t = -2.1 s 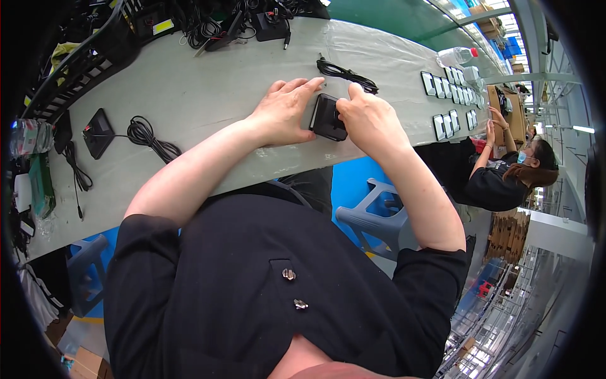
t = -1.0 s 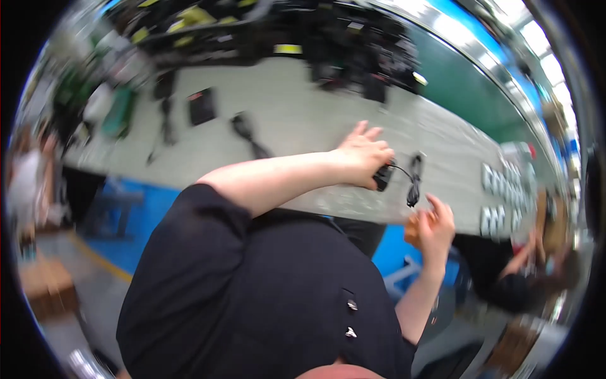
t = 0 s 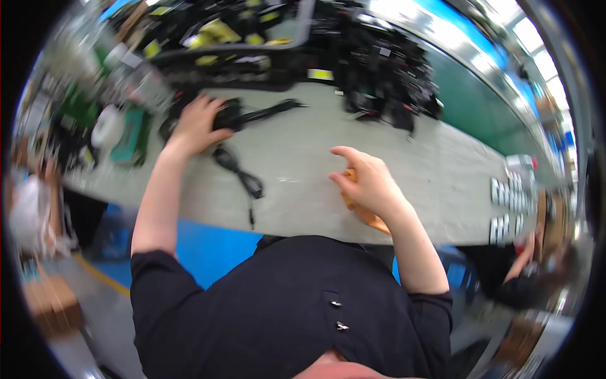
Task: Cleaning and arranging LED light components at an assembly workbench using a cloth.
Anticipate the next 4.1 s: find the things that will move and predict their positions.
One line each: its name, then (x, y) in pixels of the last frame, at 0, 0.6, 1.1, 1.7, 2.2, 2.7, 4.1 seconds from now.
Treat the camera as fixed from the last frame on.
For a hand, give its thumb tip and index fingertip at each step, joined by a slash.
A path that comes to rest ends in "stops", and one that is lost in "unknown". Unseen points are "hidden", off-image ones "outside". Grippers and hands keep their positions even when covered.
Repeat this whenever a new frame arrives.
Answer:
orange cleaning cloth: (358, 201) (399, 208) (351, 187) (363, 190) (339, 168) (369, 219) (391, 281)
silver reflector cover with black rim: (494, 230) (494, 230) (494, 230) (461, 222) (395, 202) (371, 220) (371, 220)
silver reflector cover with black rim: (501, 228) (501, 228) (501, 228) (478, 218) (420, 192) (400, 204) (400, 204)
silver reflector cover with black rim: (507, 226) (507, 226) (500, 221) (487, 214) (440, 182) hidden hidden
left hand: (228, 134)/(222, 100) (389, 209)/(396, 188) (353, 187)/(360, 170) (366, 189)/(372, 171) (347, 180)/(345, 152) (354, 200)/(377, 184) (420, 230)/(422, 227)
right hand: (336, 176)/(338, 151) (425, 189)/(433, 172) (505, 220)/(507, 225) (489, 212)/(492, 218) (436, 179)/(451, 185) (392, 208)/(390, 192) (446, 287)/(437, 266)

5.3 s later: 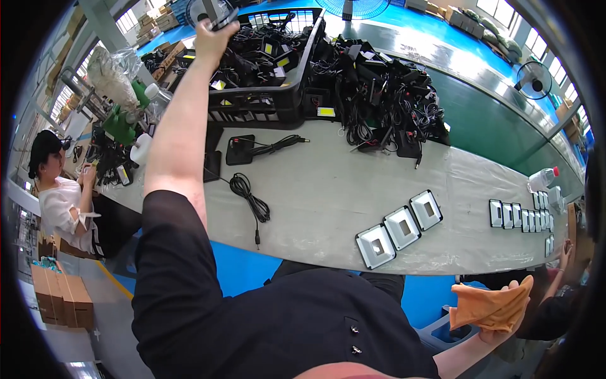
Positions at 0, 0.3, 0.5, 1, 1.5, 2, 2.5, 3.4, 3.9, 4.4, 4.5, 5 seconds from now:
orange cleaning cloth: (490, 306) (480, 305) (444, 303) (374, 314) (370, 308) (352, 315) (360, 311) (408, 300) (405, 287) (388, 273) (387, 272) (383, 288)
black LED lamp housing with cable: (223, 19) (195, 21) (318, 196) (364, 320) (364, 306) (347, 292) (362, 277) (374, 268) (382, 252) (377, 247) (375, 245) (321, 194)
left hand: (234, 26)/(209, 23) outside (333, 194)/(284, 74) (371, 313)/(358, 242) (358, 319)/(370, 237) (345, 306)/(351, 242) (366, 307)/(369, 236) (368, 286)/(379, 241) (374, 263)/(383, 228) (371, 255)/(370, 225) (372, 255)/(370, 225) (315, 201)/(317, 173)
right hand: (523, 306)/(521, 283) (504, 306)/(505, 282) (463, 304)/(468, 286) (381, 307)/(380, 297) (374, 305)/(372, 294) (355, 324)/(349, 316) (374, 308)/(385, 292) (437, 275)/(421, 270) (413, 271)/(403, 270) (391, 266)/(385, 259) (389, 266)/(384, 260) (391, 281)/(388, 272)

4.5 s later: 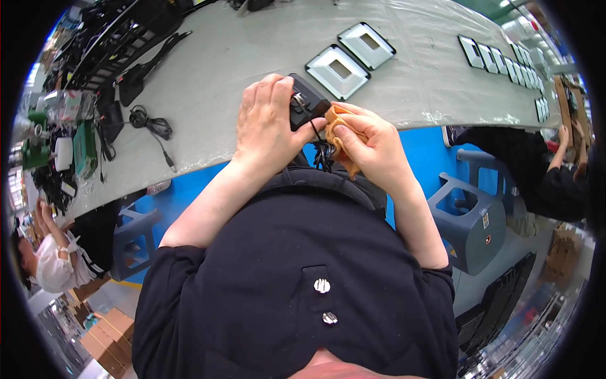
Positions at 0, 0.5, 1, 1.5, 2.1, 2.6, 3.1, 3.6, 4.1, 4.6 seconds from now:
orange cleaning cloth: (341, 135) (342, 159) (381, 181) (403, 154) (333, 64) (282, 178) (373, 164) (377, 117) (292, 64) (373, 146)
black LED lamp housing with cable: (305, 101) (218, 71) (160, 92) stops
black LED lamp housing with cable: hidden hidden hidden (147, 2) outside (265, 51) (267, 56) (308, 34) (254, 51) (281, 42)
left hand: (314, 120)/(291, 80) (221, 86)/(212, 57) (148, 101)/(139, 47) (148, 6)/(144, 7) (102, 42)/outside (209, 124)/(258, 30) (204, 64)/(244, 16) (321, 60)/(309, 12) (190, 117)/(202, 4) (284, 80)/(295, 30)
right hand: (340, 127)/(331, 122) (349, 146)/(341, 135) (397, 165)/(387, 157) (420, 138)/(410, 133) (365, 77)/(364, 21) (312, 139)/(288, 110) (408, 152)/(405, 126) (384, 101)/(380, 92) (313, 90)/(289, 38) (399, 126)/(395, 100)

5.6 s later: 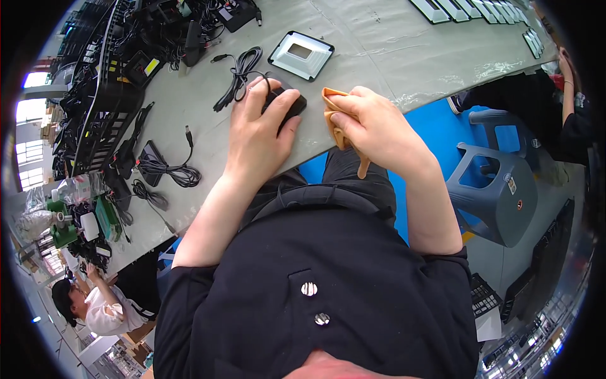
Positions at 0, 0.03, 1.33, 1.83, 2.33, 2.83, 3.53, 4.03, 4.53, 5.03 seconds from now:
orange cleaning cloth: (341, 128) (342, 130) (359, 172) (377, 136) (384, 146) (328, 169) (271, 200) (252, 171) (406, 151) (398, 130)
black LED lamp housing with cable: (282, 101) (280, 101) (153, 146) stops
black LED lamp housing with cable: hidden hidden hidden (89, 133) (61, 118) (80, 109) (223, 196) (222, 169) (279, 52) (302, 41)
left hand: (294, 122)/(296, 92) (293, 122)/(295, 93) (145, 161)/(139, 145) (96, 139)/(84, 121) (65, 112)/(58, 125) (82, 140)/(54, 80) (280, 234)/(150, 140) (280, 214)/(155, 110) (287, 78)/(253, 31) (304, 54)/(273, 38)
right hand: (337, 115)/(330, 110) (339, 117)/(332, 111) (372, 152)/(360, 140) (391, 113)/(380, 106) (404, 133)/(391, 108) (366, 150)/(337, 108) (298, 212)/(254, 197) (278, 200)/(240, 179) (414, 150)/(404, 128) (385, 121)/(376, 109)

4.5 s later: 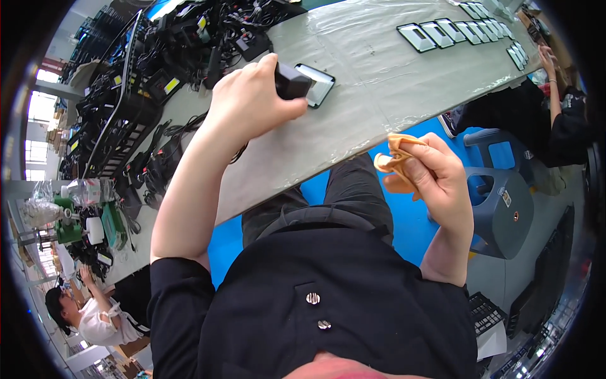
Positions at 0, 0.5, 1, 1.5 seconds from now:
orange cleaning cloth: (398, 163) (391, 148) (370, 146) (378, 179)
black LED lamp housing with cable: (291, 81) (309, 72) (157, 119) hidden
left hand: (297, 104)/(268, 62) (311, 84)/(284, 69) (133, 131)/(147, 109) (88, 171)/(81, 155)
right hand: (404, 161)/(395, 143) (379, 140)/(371, 130) (360, 143)/(350, 128) (384, 157)/(376, 143)

